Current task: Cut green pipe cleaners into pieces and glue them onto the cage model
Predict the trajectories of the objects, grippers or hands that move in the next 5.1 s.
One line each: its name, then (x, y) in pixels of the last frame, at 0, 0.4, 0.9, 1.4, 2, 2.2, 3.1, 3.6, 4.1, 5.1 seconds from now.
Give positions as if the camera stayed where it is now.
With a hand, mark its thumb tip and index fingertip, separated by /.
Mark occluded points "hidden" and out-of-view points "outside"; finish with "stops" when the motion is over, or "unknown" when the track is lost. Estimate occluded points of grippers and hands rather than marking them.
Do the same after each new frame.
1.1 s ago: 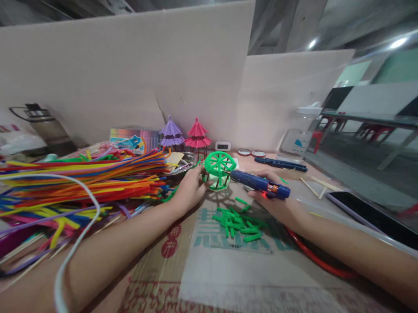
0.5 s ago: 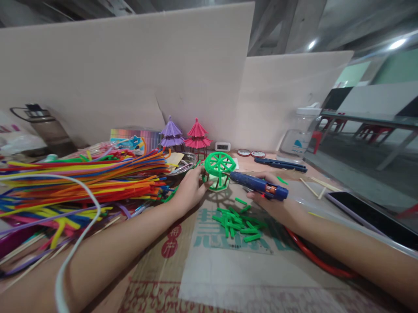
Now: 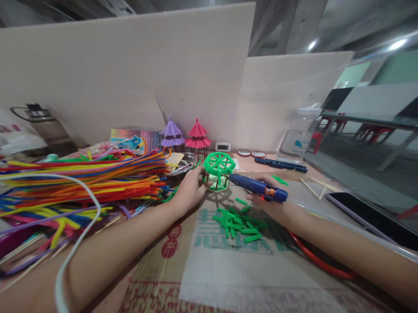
blue hot glue gun: (259, 188) (258, 188) (257, 190) (258, 191) (258, 191) (258, 191) (257, 190) (279, 146) (242, 154) (248, 155)
right hand: (245, 193)/(251, 188) (246, 194)/(250, 188) (245, 198)/(248, 192) (245, 197)/(248, 186) (245, 197)/(247, 186) (246, 196)/(247, 187) (244, 197)/(247, 187) (269, 147)/(259, 158) (240, 158)/(242, 159) (250, 201)/(247, 206)

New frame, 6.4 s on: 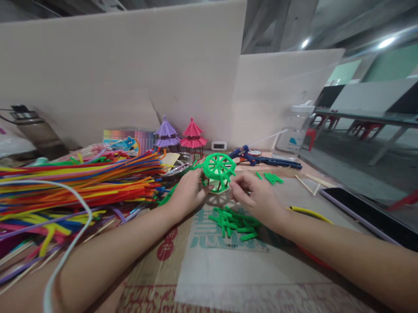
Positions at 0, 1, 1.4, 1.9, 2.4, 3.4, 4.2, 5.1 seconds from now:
short green pipe cleaner piece: (225, 180) (223, 183) (224, 184) (223, 184) (222, 183) (223, 184) (222, 184) (217, 175)
right hand: (230, 185)/(233, 190) (226, 189)/(228, 194) (228, 186)/(232, 202) (225, 190)/(230, 204) (229, 193)/(227, 176) (228, 192)/(224, 178) (232, 194)/(223, 182) (230, 194)/(228, 198)

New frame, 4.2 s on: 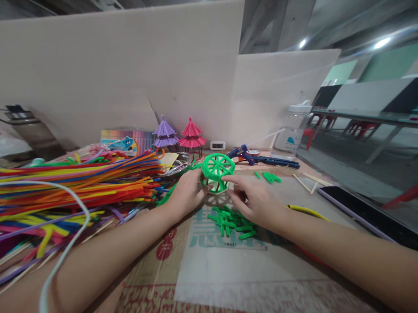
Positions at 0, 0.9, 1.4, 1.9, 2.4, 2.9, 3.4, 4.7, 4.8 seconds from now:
short green pipe cleaner piece: (221, 183) (216, 175) (215, 174) (215, 174) (216, 174) (218, 176) (221, 184) (215, 174) (211, 171)
right hand: (231, 193)/(222, 182) (229, 193)/(227, 197) (227, 195)/(231, 198) (226, 194)/(234, 198) (249, 158)/(250, 166) (235, 180)/(230, 170) (241, 167)/(236, 178) (252, 154)/(244, 161) (246, 163)/(238, 163)

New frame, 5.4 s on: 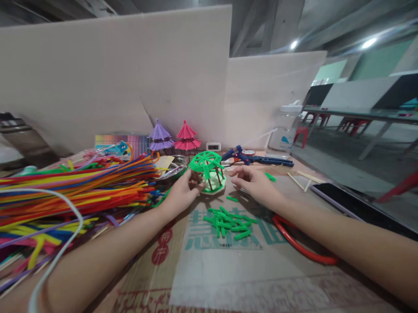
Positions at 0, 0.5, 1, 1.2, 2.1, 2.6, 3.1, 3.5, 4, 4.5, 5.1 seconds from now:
short green pipe cleaner piece: (206, 172) (211, 178) (215, 184) (215, 184) (213, 183) (218, 191) (215, 186) (212, 181) (215, 186) (218, 190) (216, 187)
right hand: (232, 180)/(231, 178) (229, 181)/(225, 185) (223, 185)/(224, 186) (222, 188)/(227, 192) (240, 160)/(234, 170) (228, 176)/(235, 184) (231, 174)/(233, 179) (238, 163)/(235, 171) (229, 172)/(232, 183) (229, 177)/(237, 185) (229, 176)/(235, 185)

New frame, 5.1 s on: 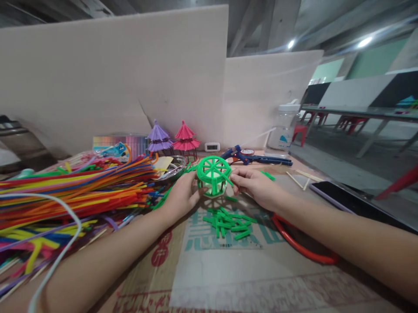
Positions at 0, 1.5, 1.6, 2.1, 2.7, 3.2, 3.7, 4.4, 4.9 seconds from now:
short green pipe cleaner piece: (215, 188) (208, 177) (208, 177) (209, 179) (211, 182) (214, 189) (216, 191) (208, 179) (199, 175)
right hand: (228, 176)/(234, 185) (235, 167)/(237, 166) (233, 169)/(236, 170) (232, 177)/(234, 183) (234, 176)/(249, 185) (235, 168)/(236, 182) (230, 176)/(236, 185) (231, 181)/(242, 182) (251, 162)/(255, 169)

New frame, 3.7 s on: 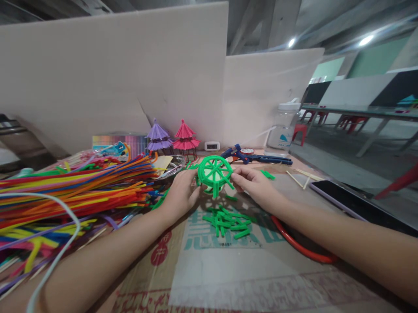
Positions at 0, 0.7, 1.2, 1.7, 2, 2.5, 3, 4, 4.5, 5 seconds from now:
scissors with red and yellow handles: (277, 215) (277, 215) (277, 215) (277, 215) (277, 215) (277, 215) (277, 215) (277, 215) (277, 211) (266, 191)
short green pipe cleaner piece: (216, 190) (208, 178) (198, 174) (200, 175) (205, 182) (206, 184) (209, 188) (204, 178) (201, 178) (197, 177)
right hand: (230, 174)/(236, 184) (230, 180)/(241, 181) (251, 161)/(255, 168) (251, 167)/(257, 172) (241, 171)/(225, 164) (234, 178)/(223, 172) (234, 176)/(231, 175) (245, 183)/(245, 183) (288, 221)/(274, 205) unknown

